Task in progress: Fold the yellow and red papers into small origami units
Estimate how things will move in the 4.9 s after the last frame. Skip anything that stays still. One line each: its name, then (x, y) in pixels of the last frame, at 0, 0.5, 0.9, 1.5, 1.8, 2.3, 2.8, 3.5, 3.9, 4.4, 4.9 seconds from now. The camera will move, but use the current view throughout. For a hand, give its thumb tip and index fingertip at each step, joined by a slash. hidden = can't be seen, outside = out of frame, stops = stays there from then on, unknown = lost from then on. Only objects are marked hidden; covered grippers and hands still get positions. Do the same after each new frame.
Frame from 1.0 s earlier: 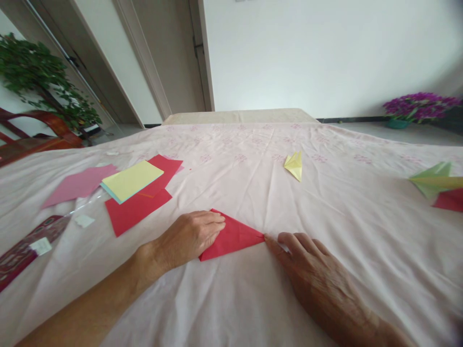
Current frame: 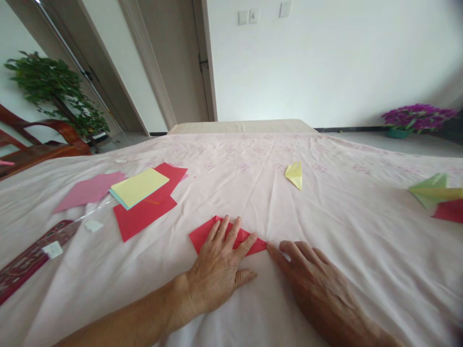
red origami paper: (228, 236) (236, 244) (234, 245) (240, 245) (238, 244) (235, 246) (227, 236) (240, 246) (236, 244) (226, 245) (226, 258)
left hand: (255, 275)/(256, 235) (238, 268)/(236, 227) (235, 267)/(231, 228) (239, 248)/(239, 221) (245, 264)/(244, 225) (243, 266)/(242, 223) (233, 263)/(237, 264) (243, 260)/(248, 233) (235, 264)/(235, 228) (213, 247)/(214, 239) (235, 300)/(249, 290)
right hand: (293, 270)/(273, 259) (294, 271)/(274, 261) (293, 271)/(273, 258) (292, 270)/(273, 259) (294, 270)/(274, 256) (258, 264)/(248, 248) (263, 254)/(251, 239) (254, 266)/(249, 237) (266, 278)/(264, 242) (267, 252)/(258, 235) (257, 238)/(253, 234)

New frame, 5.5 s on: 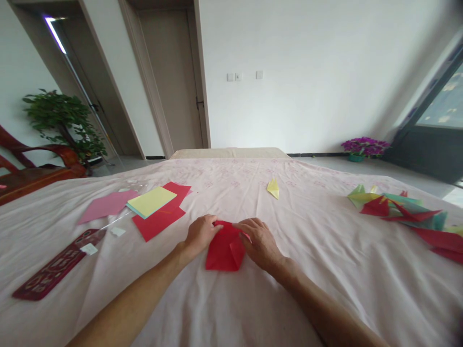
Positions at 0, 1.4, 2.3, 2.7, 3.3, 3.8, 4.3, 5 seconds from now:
red origami paper: (226, 247) (248, 254) (255, 249) (260, 248) (261, 251) (256, 254) stops
left hand: (220, 227)/(221, 222) (227, 236)/(228, 231) (231, 246)/(237, 235) (235, 250)/(241, 241) (241, 248)/(246, 236) (238, 247)/(243, 234) (233, 238)/(239, 229) (231, 233)/(237, 228)
right hand: (243, 234)/(232, 227) (266, 247)/(262, 243) (263, 235)/(258, 227) (270, 231)/(261, 223) (270, 232)/(264, 227) (266, 238)/(253, 231) (266, 244)/(250, 237) (262, 247)/(249, 239)

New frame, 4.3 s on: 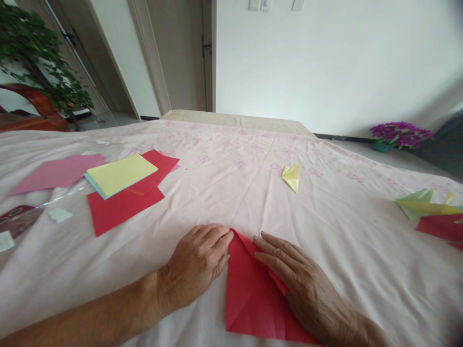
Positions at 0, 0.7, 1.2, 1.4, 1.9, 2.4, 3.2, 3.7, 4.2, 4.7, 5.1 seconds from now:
red origami paper: (258, 289) (256, 291) (257, 291) (257, 292) (259, 294) (267, 291) (271, 290) (272, 290) (271, 289) (269, 289) (267, 288)
left hand: (226, 253)/(237, 238) (225, 243)/(235, 236) (229, 239)/(231, 238) (231, 237)/(229, 239) (235, 235)/(239, 236) (234, 243)/(242, 240) (232, 243)/(246, 240) (245, 257)/(249, 240) (242, 256)/(247, 238) (239, 257)/(249, 241) (241, 258)/(248, 242)
right hand: (278, 271)/(253, 256) (270, 275)/(250, 257) (269, 275)/(250, 258) (269, 275)/(250, 259) (269, 277)/(251, 262) (288, 260)/(267, 251) (294, 259)/(275, 257) (291, 258)/(276, 254) (285, 264)/(275, 259) (282, 268)/(274, 259) (291, 281)/(274, 260)

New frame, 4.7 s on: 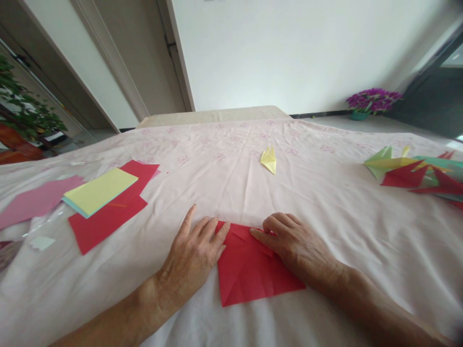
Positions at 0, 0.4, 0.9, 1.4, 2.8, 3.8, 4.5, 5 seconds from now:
red origami paper: (251, 263) (249, 263) (254, 266) (240, 278) (249, 264) (251, 264) (243, 261) (244, 261)
left hand: (222, 242)/(230, 226) (224, 243)/(229, 227) (245, 265)/(242, 230) (245, 266)/(240, 236) (233, 261)/(231, 229) (240, 262)/(238, 229) (229, 257)/(226, 223) (209, 257)/(206, 246)
right hand: (260, 243)/(254, 236) (269, 252)/(253, 237) (290, 267)/(264, 246) (262, 269)/(244, 237) (260, 249)/(250, 236) (283, 257)/(263, 233) (262, 265)/(262, 229) (272, 262)/(274, 247)

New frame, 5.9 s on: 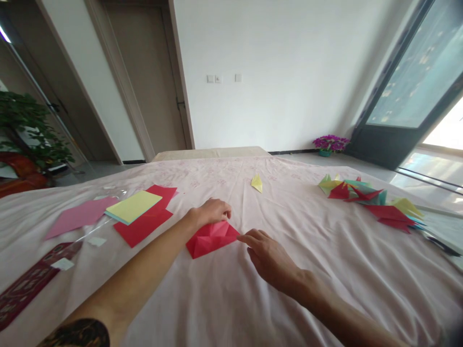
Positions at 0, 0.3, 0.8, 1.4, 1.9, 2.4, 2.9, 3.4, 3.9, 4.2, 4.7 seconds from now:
red origami paper: (212, 238) (214, 241) (219, 243) (223, 242) (223, 243) (223, 244) (222, 245) (221, 246) (217, 242) (215, 241) (214, 239)
left hand: (225, 218)/(229, 219) (231, 227)/(227, 221) (231, 236)/(230, 220) (230, 233)/(229, 230) (226, 233)/(228, 236) (228, 233)/(232, 236) (228, 236)/(238, 236) (228, 235)/(236, 236) (222, 226)/(227, 225) (217, 224)/(220, 224) (211, 221)/(215, 224)
right hand: (250, 251)/(234, 242) (248, 250)/(238, 247) (253, 253)/(241, 248) (251, 254)/(242, 249) (253, 254)/(244, 249) (252, 254)/(243, 247) (252, 254)/(243, 247) (254, 250)/(239, 238) (252, 251)/(243, 246) stops

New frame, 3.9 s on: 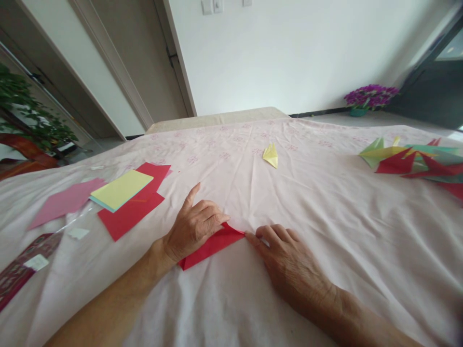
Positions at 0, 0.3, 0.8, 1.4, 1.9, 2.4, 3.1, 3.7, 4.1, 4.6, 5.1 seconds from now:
red origami paper: (214, 242) (212, 239) (210, 238) (206, 238) (208, 244) (209, 240) (218, 243) (227, 245) (225, 247) (227, 244) (226, 243)
left hand: (221, 220)/(228, 218) (214, 216)/(218, 217) (204, 214)/(211, 217) (202, 215)/(209, 217) (206, 220)/(212, 224) (213, 225)/(216, 206) (217, 222)/(231, 214) (226, 233)/(231, 231) (227, 230)/(233, 226) (229, 226)/(231, 226) (224, 230)/(232, 224)
right hand: (263, 253)/(251, 245) (264, 253)/(253, 247) (263, 254)/(254, 249) (266, 252)/(251, 244) (249, 233)/(240, 225) (244, 231)/(246, 234) (244, 232)/(246, 238) (262, 238)/(253, 232) (248, 235)/(244, 232) (244, 229)/(248, 234) (252, 235)/(250, 237)

